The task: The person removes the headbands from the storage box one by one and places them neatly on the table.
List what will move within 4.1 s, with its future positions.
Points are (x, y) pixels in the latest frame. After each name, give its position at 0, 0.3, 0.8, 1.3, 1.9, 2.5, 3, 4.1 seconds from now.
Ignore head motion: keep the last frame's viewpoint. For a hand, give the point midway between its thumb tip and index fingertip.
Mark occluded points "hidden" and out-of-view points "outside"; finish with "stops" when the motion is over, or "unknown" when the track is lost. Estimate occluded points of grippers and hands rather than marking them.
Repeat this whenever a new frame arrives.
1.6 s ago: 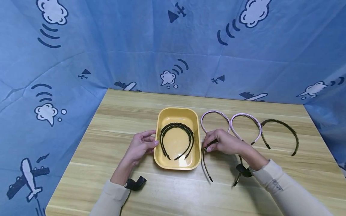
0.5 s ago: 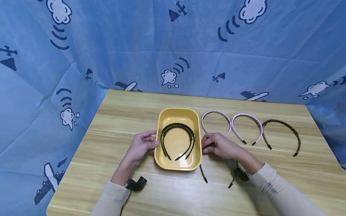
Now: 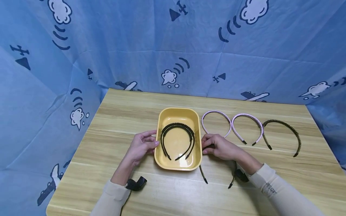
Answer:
olive-brown toothed headband: (209, 146) (209, 147) (209, 148) (209, 147) (209, 146) (203, 177) stops
right hand: (206, 152) (206, 153) (206, 154) (205, 153) (206, 151) (206, 146) (206, 136) (190, 129)

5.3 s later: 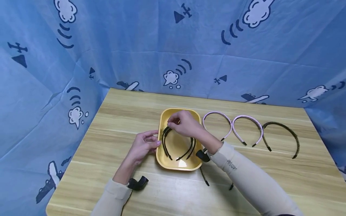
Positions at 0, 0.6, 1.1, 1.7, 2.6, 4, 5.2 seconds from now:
thick black toothed headband: (167, 128) (167, 128) (167, 128) (170, 126) (170, 125) (172, 121) (188, 126)
right hand: (174, 125) (171, 124) (173, 124) (173, 127) (173, 127) (176, 123) (191, 128)

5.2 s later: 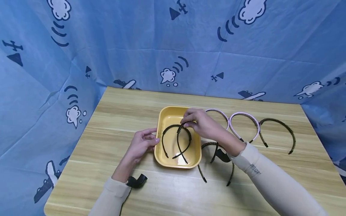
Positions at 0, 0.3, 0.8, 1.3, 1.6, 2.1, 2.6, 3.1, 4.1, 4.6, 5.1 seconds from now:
thick black toothed headband: (185, 124) (193, 123) (206, 126) (220, 132) (228, 136) (238, 139) (247, 143) (253, 145) (249, 147) (246, 147) (245, 147)
right hand: (188, 125) (194, 126) (205, 129) (216, 133) (222, 137) (233, 140) (241, 145) (246, 148) (243, 149) stops

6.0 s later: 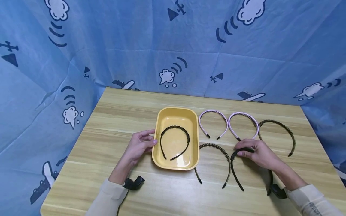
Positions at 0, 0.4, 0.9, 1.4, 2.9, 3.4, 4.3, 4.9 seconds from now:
right hand: (241, 151) (241, 148) (236, 145) (232, 140) (198, 127) (187, 126) (170, 121) (168, 119)

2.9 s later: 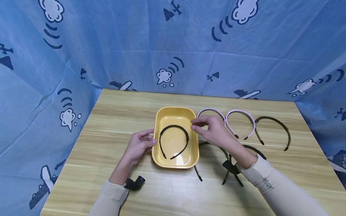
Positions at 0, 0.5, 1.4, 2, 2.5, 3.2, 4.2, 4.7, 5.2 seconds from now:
thin black toothed headband: (174, 126) (174, 126) (174, 126) (174, 126) (174, 126) (174, 126) (162, 126) stops
right hand: (197, 125) (186, 124) (169, 120) (167, 119) (167, 121) (171, 124) (170, 129) (169, 129) (167, 127)

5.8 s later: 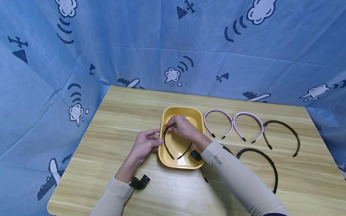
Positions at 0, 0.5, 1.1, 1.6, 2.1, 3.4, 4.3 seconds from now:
thin black toothed headband: (171, 125) (172, 124) (173, 121) (179, 118) (186, 119) (215, 128) (232, 136)
right hand: (173, 129) (174, 127) (175, 123) (180, 122) (186, 124) (214, 132) (232, 139)

